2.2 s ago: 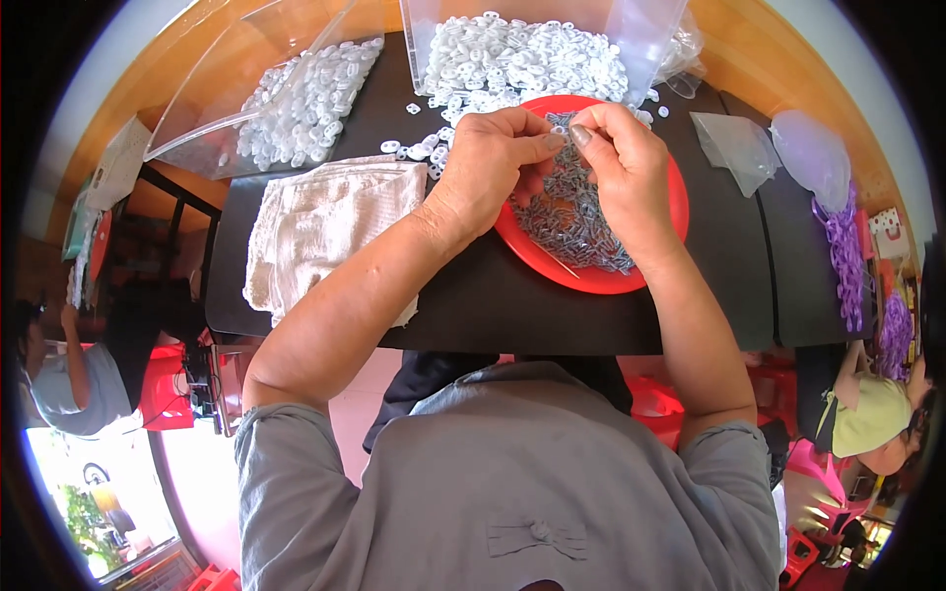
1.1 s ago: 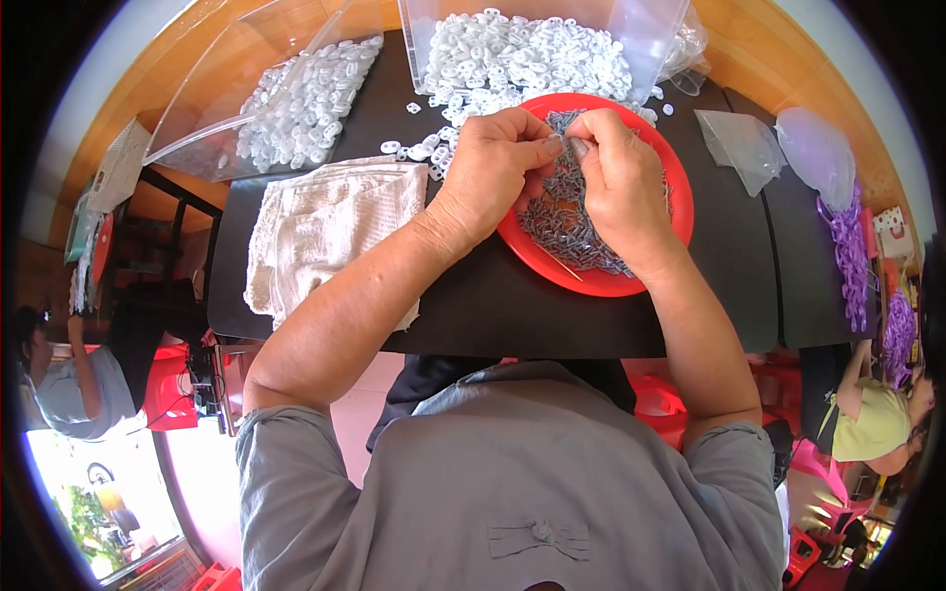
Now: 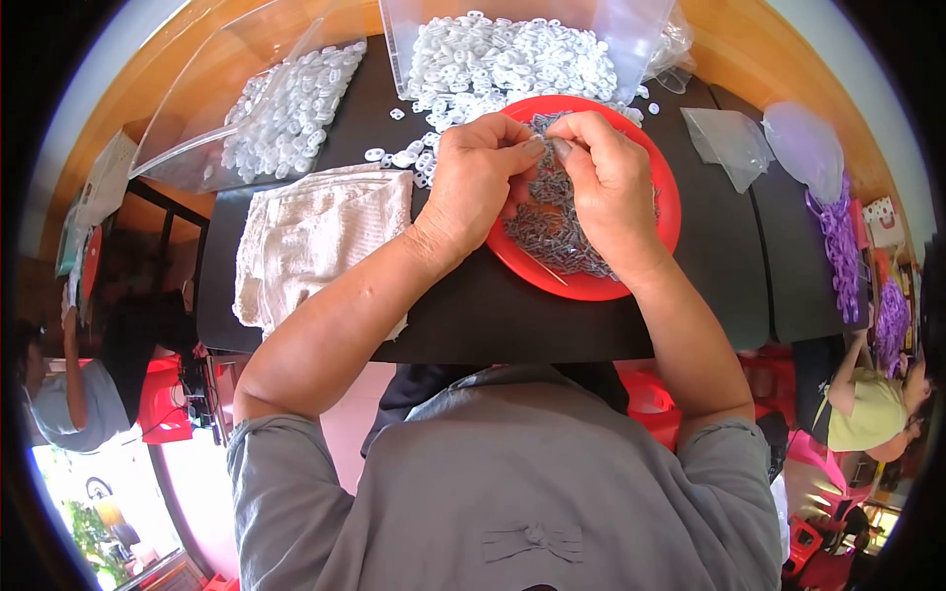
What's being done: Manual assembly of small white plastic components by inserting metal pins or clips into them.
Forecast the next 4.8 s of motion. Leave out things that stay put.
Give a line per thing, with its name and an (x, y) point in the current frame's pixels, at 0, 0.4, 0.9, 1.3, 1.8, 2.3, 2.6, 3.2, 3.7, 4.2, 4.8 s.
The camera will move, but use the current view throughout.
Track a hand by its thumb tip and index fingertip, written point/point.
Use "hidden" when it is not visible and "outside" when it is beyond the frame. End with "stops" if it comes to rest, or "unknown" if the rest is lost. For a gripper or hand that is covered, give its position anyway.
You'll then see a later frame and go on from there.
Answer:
left hand: (539, 142)/(534, 153) (535, 148)/(535, 158) (541, 133)/(535, 147) (539, 142)/(535, 155) (536, 148)/(533, 159) (534, 145)/(529, 157) (541, 159)/(534, 166) (542, 160)/(535, 165) (541, 160)/(533, 167) (537, 131)/(531, 140) (540, 133)/(535, 142)
right hand: (563, 142)/(558, 135) (562, 157)/(556, 141) (562, 140)/(557, 133) (564, 147)/(558, 138) (557, 154)/(553, 143) (570, 130)/(567, 117) (536, 77)/(535, 67) (534, 73)/(527, 68) (522, 78)/(519, 74) (573, 114)/(568, 114) (580, 120)/(566, 119)

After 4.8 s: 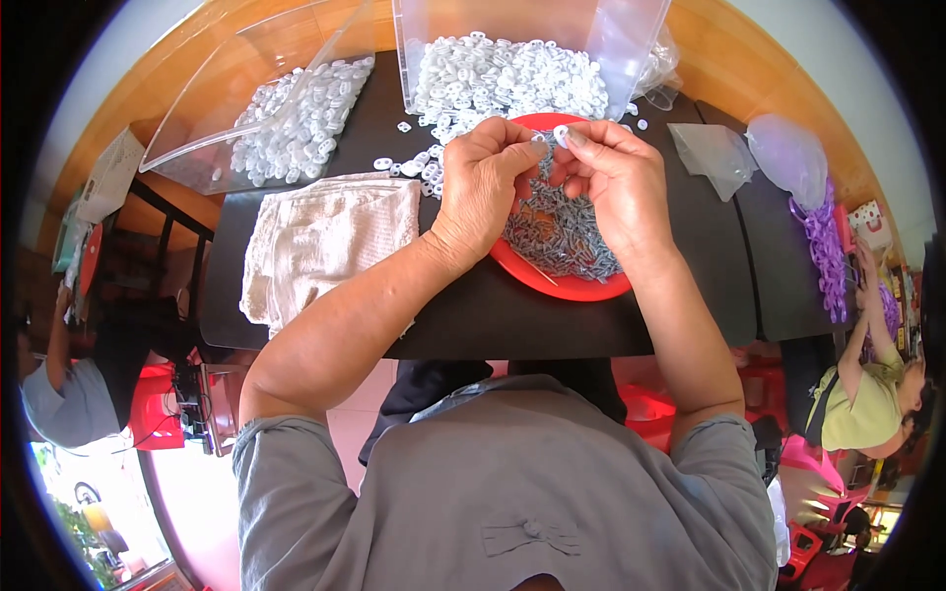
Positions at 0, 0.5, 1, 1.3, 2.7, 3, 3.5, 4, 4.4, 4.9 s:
white oval plastic component: (562, 134) (560, 141) (557, 143) (561, 156) (560, 143) (560, 146) (559, 149) (560, 151) (572, 143) (571, 144)
small gray pin: (540, 137) (544, 143) (550, 146) hidden (554, 148) stops
left hand: (540, 146)/(536, 154) (544, 149)/(541, 158) (556, 155)/(548, 157) (574, 175)/(565, 147) (555, 154)/(548, 156) stops
right hand: (576, 134)/(564, 134) (573, 139)/(560, 143) (570, 140)/(558, 144) (579, 146)/(566, 161) (574, 142)/(565, 152) (570, 142)/(563, 150) (569, 146)/(559, 156) (569, 145)/(559, 160) (580, 137)/(570, 155) (577, 139)/(573, 157)

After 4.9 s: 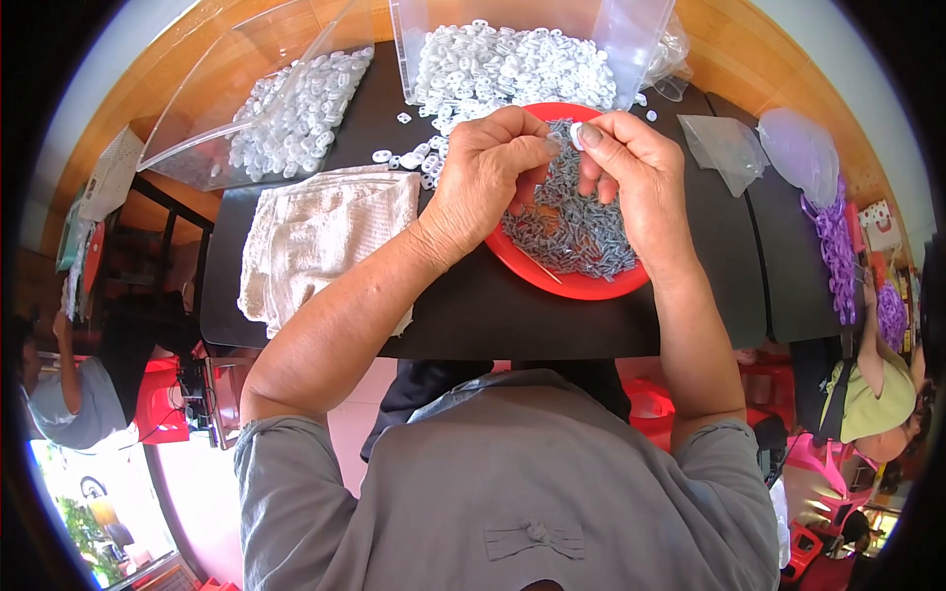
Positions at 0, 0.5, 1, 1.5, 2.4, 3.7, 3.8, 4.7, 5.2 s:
white oval plastic component: (576, 134) (573, 133) (564, 140) (549, 146) (568, 139) (686, 179) (689, 179) (686, 179) (600, 197)
left hand: (552, 144)/(552, 154) (561, 141)/(556, 153) (556, 143)/(550, 154) (544, 143)/(544, 156) (559, 142)/(555, 157) (560, 155)/(558, 162) (559, 155)/(556, 163) (564, 163)/(561, 169) (600, 221)/(604, 187)
right hand: (583, 129)/(579, 149) (584, 127)/(574, 146) (570, 134)/(563, 155) (555, 139)/(561, 153) (579, 132)/(572, 155) (688, 177)/(700, 186) (688, 179)/(700, 188) (689, 178)/(702, 193) (610, 187)/(613, 204)

